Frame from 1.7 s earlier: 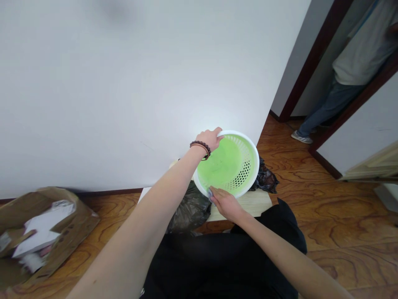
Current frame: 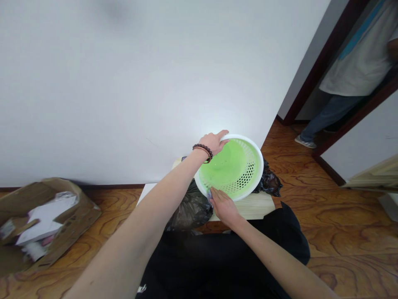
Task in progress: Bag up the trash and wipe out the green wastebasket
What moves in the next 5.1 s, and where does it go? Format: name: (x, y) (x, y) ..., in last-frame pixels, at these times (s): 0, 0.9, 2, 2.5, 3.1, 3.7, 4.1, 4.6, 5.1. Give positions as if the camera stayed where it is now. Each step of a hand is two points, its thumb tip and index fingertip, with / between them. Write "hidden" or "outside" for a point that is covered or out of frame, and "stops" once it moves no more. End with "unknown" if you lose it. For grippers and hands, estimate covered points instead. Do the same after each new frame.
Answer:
small grey-purple wiping cloth: (210, 195) (208, 196) (224, 201) (205, 195) (207, 196) (217, 199) (215, 198) (209, 197) (211, 197)
left hand: (230, 140)/(227, 132) (232, 141)/(227, 142) (230, 146)/(222, 143) (227, 145)/(220, 143) (227, 146)/(221, 145) stops
right hand: (213, 201)/(210, 189) (212, 202)/(209, 190) (228, 204)/(221, 195) (208, 200)/(206, 188) (209, 201)/(207, 189) (221, 203)/(217, 193) (221, 204)/(215, 193) (212, 202)/(209, 191) (216, 202)/(213, 191)

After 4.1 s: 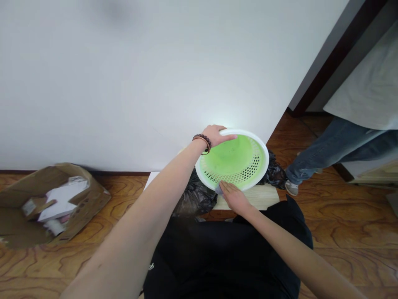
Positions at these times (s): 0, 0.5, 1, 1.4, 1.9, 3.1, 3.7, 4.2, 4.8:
small grey-purple wiping cloth: (220, 189) (213, 187) (215, 187) (222, 190) (206, 181) (210, 186) (217, 190) (225, 192) (215, 188)
left hand: (235, 137)/(229, 133) (234, 137)/(228, 132) (237, 137)/(230, 134) (235, 138)/(230, 134) (237, 137)/(231, 134) (242, 133)/(238, 126) (242, 133)/(236, 127) stops
right hand: (225, 194)/(220, 183) (216, 192)/(214, 181) (220, 192)/(217, 182) (231, 195)/(223, 185) (207, 186)/(208, 175) (213, 191)/(212, 180) (222, 192)/(216, 183) (229, 195)/(223, 186) (221, 192)/(215, 182)

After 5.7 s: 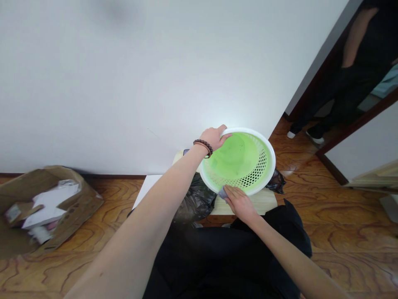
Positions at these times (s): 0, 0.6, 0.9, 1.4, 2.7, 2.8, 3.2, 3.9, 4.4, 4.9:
green wastebasket with white rim: (238, 162) (226, 163) (228, 164) (228, 163) (228, 163) (229, 163) (229, 164) (229, 164) (228, 164) (227, 161)
small grey-purple wiping cloth: (223, 194) (217, 197) (226, 197) (207, 193) (202, 189) (204, 190) (224, 194) (218, 195) (202, 190) (201, 187)
left hand: (232, 134)/(225, 129) (230, 133)/(235, 123) (238, 135)/(230, 131) (236, 134)/(227, 133) (238, 138)/(229, 134) (238, 137)/(229, 134) (241, 138)/(230, 134) (240, 139)/(231, 135) (239, 139)/(230, 136) (237, 137)/(228, 134)
right hand: (227, 198)/(223, 187) (223, 201)/(216, 191) (233, 201)/(226, 191) (211, 197)/(207, 185) (204, 195)/(203, 183) (207, 196)/(205, 184) (229, 197)/(225, 188) (225, 200)/(221, 191) (205, 196)/(204, 183) (202, 194)/(203, 181)

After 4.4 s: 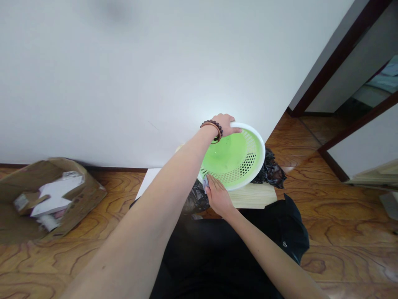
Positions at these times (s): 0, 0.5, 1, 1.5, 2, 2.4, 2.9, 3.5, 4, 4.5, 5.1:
small grey-purple wiping cloth: (205, 183) (204, 179) (203, 179) (205, 183) (218, 186) (204, 174) (228, 182) (233, 186) (219, 190) (220, 190) (208, 186)
left hand: (243, 131)/(234, 129) (241, 129)/(232, 127) (241, 129)/(232, 127) (240, 134)/(231, 130) (235, 133)/(227, 130) (241, 126)/(233, 125) (238, 127)/(231, 127) (236, 129)/(228, 128) (235, 129)/(228, 127) (234, 131)/(228, 128) (225, 130)/(219, 129)
right hand: (208, 188)/(207, 176) (205, 186)/(205, 174) (205, 186)/(205, 173) (207, 189)/(207, 176) (222, 189)/(218, 181) (205, 176)/(205, 167) (228, 182)/(227, 176) (234, 190)/(232, 180) (226, 192)/(218, 184) (227, 194)/(219, 185) (213, 189)/(207, 179)

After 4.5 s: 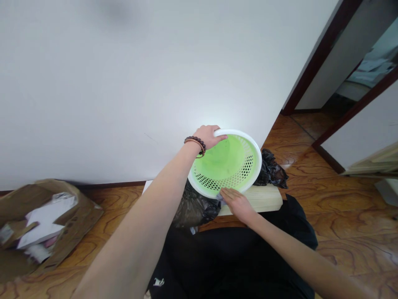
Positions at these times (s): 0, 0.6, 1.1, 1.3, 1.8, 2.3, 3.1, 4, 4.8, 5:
small grey-purple wiping cloth: (220, 197) (207, 194) (214, 195) (220, 195) (223, 194) (228, 195) (226, 194) (208, 190) (216, 191) (216, 191)
left hand: (227, 137)/(222, 134) (219, 137)/(213, 136) (204, 140)/(201, 138) (204, 139)/(203, 120) (233, 138)/(225, 135) (227, 139)/(220, 137) (231, 138)/(222, 136) (231, 137)/(221, 136) (219, 136)/(212, 135) (213, 136)/(218, 123)
right hand: (228, 201)/(219, 192) (213, 197)/(205, 188) (220, 196)/(212, 188) (225, 195)/(218, 190) (226, 192)/(223, 189) (232, 196)/(227, 193) (230, 194)/(224, 189) (211, 191)/(208, 185) (221, 196)/(215, 188) (223, 195)/(217, 190)

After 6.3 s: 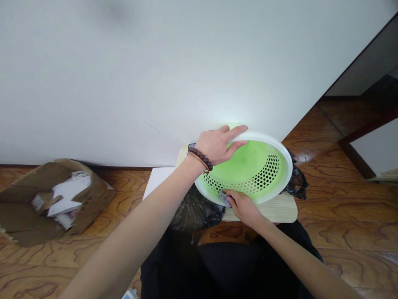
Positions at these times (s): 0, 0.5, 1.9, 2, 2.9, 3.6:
green wastebasket with white rim: (244, 168) (248, 174) (253, 181) stops
small grey-purple wiping cloth: (226, 199) (230, 200) (240, 206) (243, 202) (219, 198) (224, 192)
left hand: (245, 142)/(245, 127) (254, 146)/(251, 129) (257, 145)/(249, 131) (259, 145)/(249, 131) (264, 144)/(249, 131) (262, 145)/(247, 133)
right hand: (230, 198)/(224, 194) (234, 203)/(231, 199) (247, 208)/(238, 205) (250, 207)/(243, 205) (224, 202)/(219, 195) (228, 193)/(224, 190)

